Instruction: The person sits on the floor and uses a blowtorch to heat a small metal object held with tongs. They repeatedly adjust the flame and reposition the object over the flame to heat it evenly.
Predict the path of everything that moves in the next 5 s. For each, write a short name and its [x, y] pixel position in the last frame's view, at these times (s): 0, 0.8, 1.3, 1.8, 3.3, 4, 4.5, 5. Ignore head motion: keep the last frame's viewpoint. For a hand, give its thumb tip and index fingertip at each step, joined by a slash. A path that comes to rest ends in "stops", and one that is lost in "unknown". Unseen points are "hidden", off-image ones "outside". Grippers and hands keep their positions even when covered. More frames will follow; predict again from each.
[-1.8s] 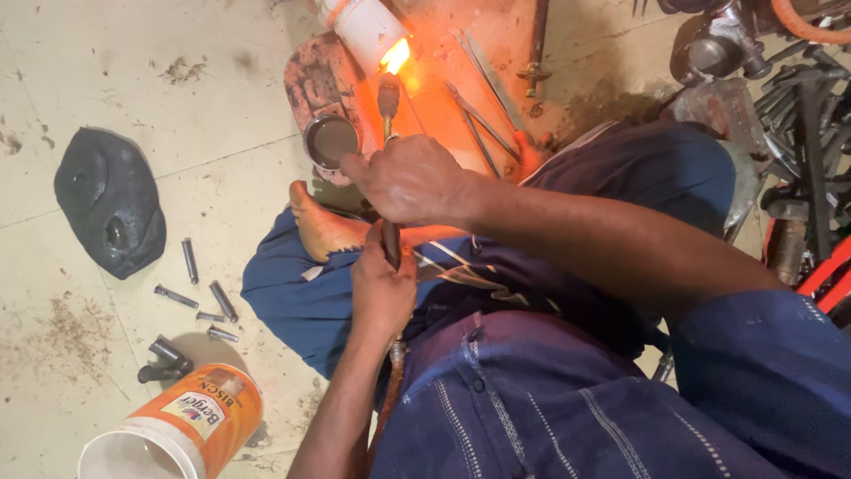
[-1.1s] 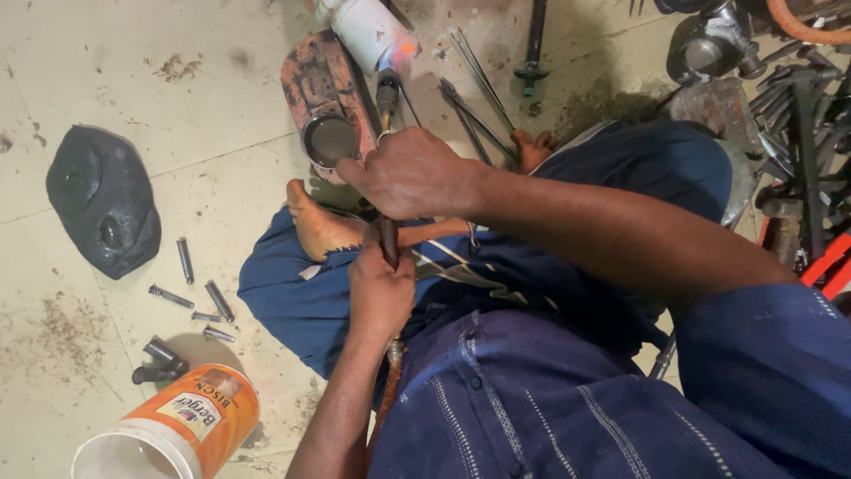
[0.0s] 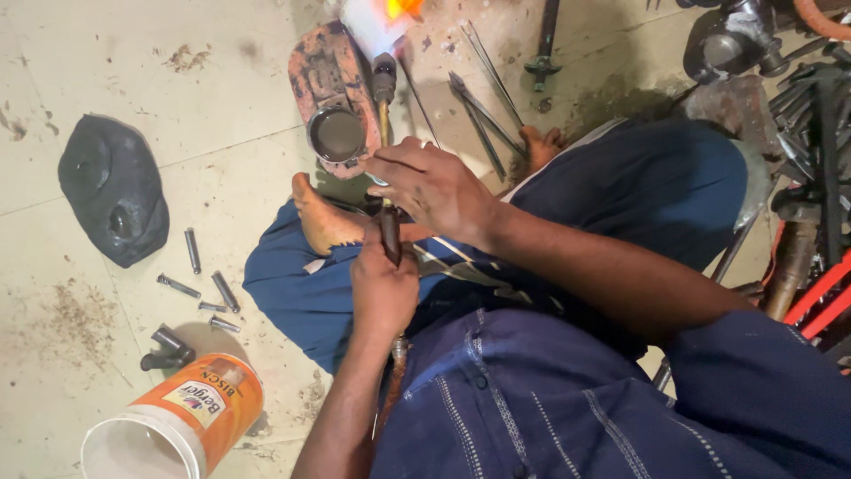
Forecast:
thin metal filler rod: [427, 118] [427, 118] [431, 140] [540, 138] [501, 57] stops
right hand: [386, 201]/[366, 164] [445, 133]/[440, 115] [453, 171]/[450, 147] [585, 153]/[582, 137] [580, 63]/[559, 52] stops

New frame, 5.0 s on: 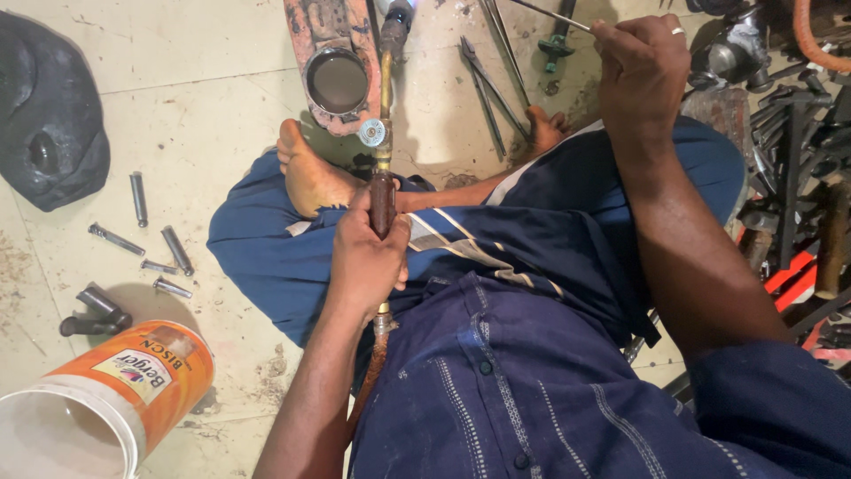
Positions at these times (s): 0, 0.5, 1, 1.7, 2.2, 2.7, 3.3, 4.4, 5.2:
thin metal filler rod: [569, 21] [569, 22] [570, 21] [574, 20] [571, 21] [579, 17] [313, 45] [569, 24] [564, 29]
left hand: [406, 217]/[400, 185] [405, 216]/[402, 185] [406, 219]/[400, 185] [405, 219]/[401, 184] [402, 218]/[398, 185] [404, 220]/[401, 189] [413, 217]/[418, 200] [400, 213]/[397, 182] [400, 212]/[394, 179]
right hand: [610, 46]/[597, 32] [612, 46]/[596, 31] [614, 46]/[598, 31] [610, 45]/[600, 34] [608, 44]/[594, 34] [596, 35]/[602, 27] [375, 152]/[363, 114] [610, 47]/[598, 39] [609, 48]/[597, 44]

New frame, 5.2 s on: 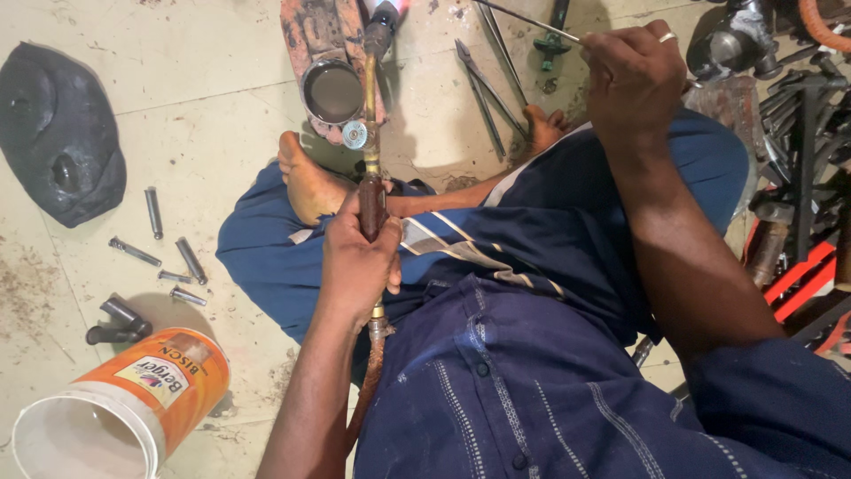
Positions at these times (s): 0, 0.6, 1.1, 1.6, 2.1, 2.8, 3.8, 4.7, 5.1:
right hand: [603, 48]/[590, 44] [600, 55]/[588, 46] [603, 56]/[587, 47] [593, 49]/[590, 44] [592, 47]/[588, 43] [591, 51]/[586, 49] stops

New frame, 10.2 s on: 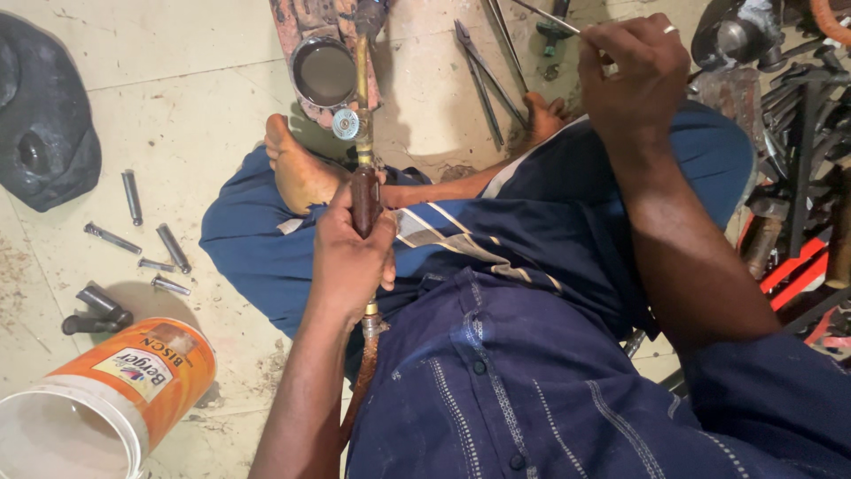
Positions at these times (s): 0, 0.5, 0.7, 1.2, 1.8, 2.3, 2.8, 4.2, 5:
brass gas blowtorch with brown handle: [364, 152] [358, 152] [343, 150] [357, 156] [361, 156] [354, 156] [352, 156] [352, 158] [358, 159]
left hand: [391, 214]/[387, 180] [387, 214]/[384, 180] [377, 211]/[370, 177] [388, 218]/[382, 182] [390, 218]/[387, 188] [384, 219]/[378, 182] stops

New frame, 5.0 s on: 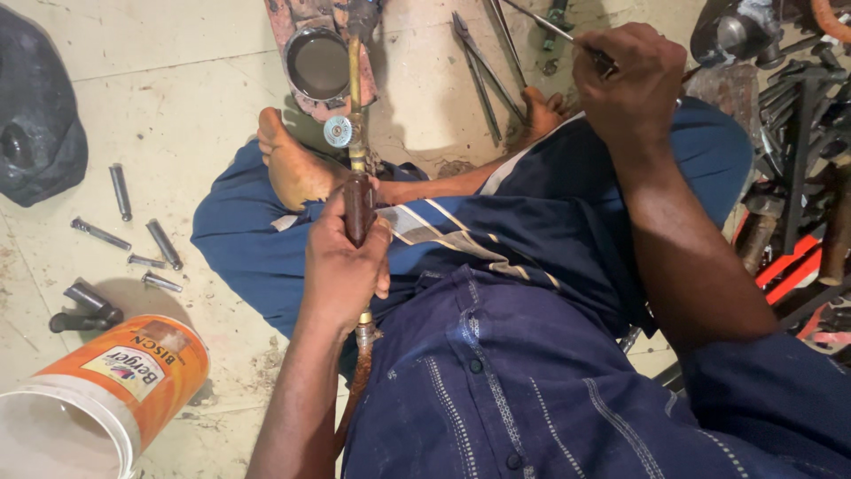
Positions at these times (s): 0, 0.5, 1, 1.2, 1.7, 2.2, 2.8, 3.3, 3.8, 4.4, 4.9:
brass gas blowtorch with brown handle: [358, 158] [361, 159] [356, 157] [342, 156] [330, 139] [352, 154] stops
left hand: [387, 222]/[380, 183] [390, 220]/[385, 189] [385, 222]/[381, 184] [375, 223]/[369, 184] [366, 213]/[359, 170] [376, 223]/[377, 188] stops

